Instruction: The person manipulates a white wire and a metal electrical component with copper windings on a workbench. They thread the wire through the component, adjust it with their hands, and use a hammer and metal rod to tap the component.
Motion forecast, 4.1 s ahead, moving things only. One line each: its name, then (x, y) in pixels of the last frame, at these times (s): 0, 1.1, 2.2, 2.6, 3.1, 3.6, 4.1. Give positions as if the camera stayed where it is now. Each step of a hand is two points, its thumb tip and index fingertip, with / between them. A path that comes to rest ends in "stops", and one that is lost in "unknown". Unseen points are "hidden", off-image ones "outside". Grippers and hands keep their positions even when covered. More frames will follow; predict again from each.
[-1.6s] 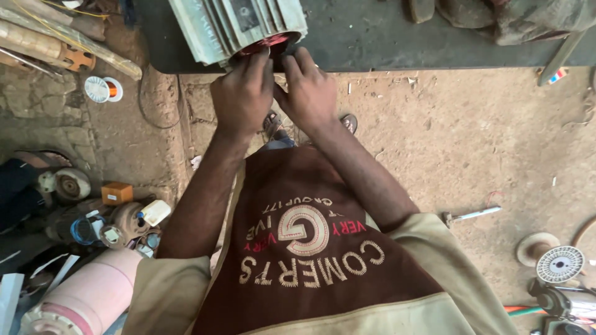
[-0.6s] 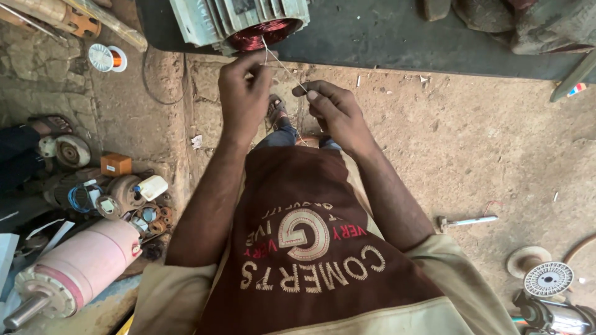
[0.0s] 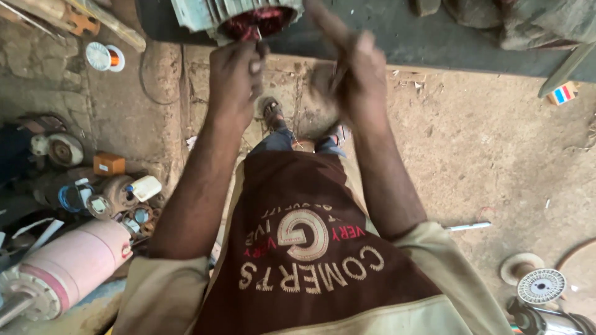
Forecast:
finned motor stator with copper windings: (242, 11) (242, 11) (242, 11) (242, 11) (264, 6) (288, 8) (354, 5)
white binding wire: (259, 35) (287, 36) (308, 46) (314, 43) (298, 53) (307, 62) (296, 48)
left hand: (253, 51)/(264, 62) (275, 51)/(286, 45) (312, 71)/(308, 72) (248, 50)/(200, 20) (227, 32)/(205, 4) outside (218, 1)/outside
right hand: (318, 77)/(314, 91) (334, 62)/(315, 61) (334, 74)/(331, 74) (357, 30)/outside (320, 15)/outside outside/(342, 7) outside

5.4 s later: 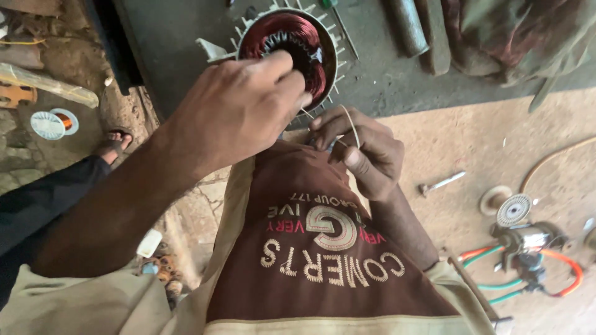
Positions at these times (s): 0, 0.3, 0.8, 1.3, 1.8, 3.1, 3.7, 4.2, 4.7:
white binding wire: (310, 115) (316, 108) (332, 81) (322, 83) (312, 87) (331, 87) (321, 66) (322, 94) (299, 83)
left hand: (311, 99)/(283, 98) (314, 88)/(284, 88) (336, 41)/(328, 39) (258, 59)/(260, 42) (283, 94)/(276, 72) (291, 31)/(277, 64) (278, 18)/(268, 29) (282, 44)/(269, 32) (268, 127)/(274, 86)
right hand: (347, 154)/(335, 159) (331, 149)/(320, 144) (362, 102)/(337, 117) (366, 102)/(338, 116) (353, 106)/(333, 123) (348, 113)/(326, 128) (328, 72)/(317, 95) (358, 116)/(351, 105) (343, 90)/(346, 113)

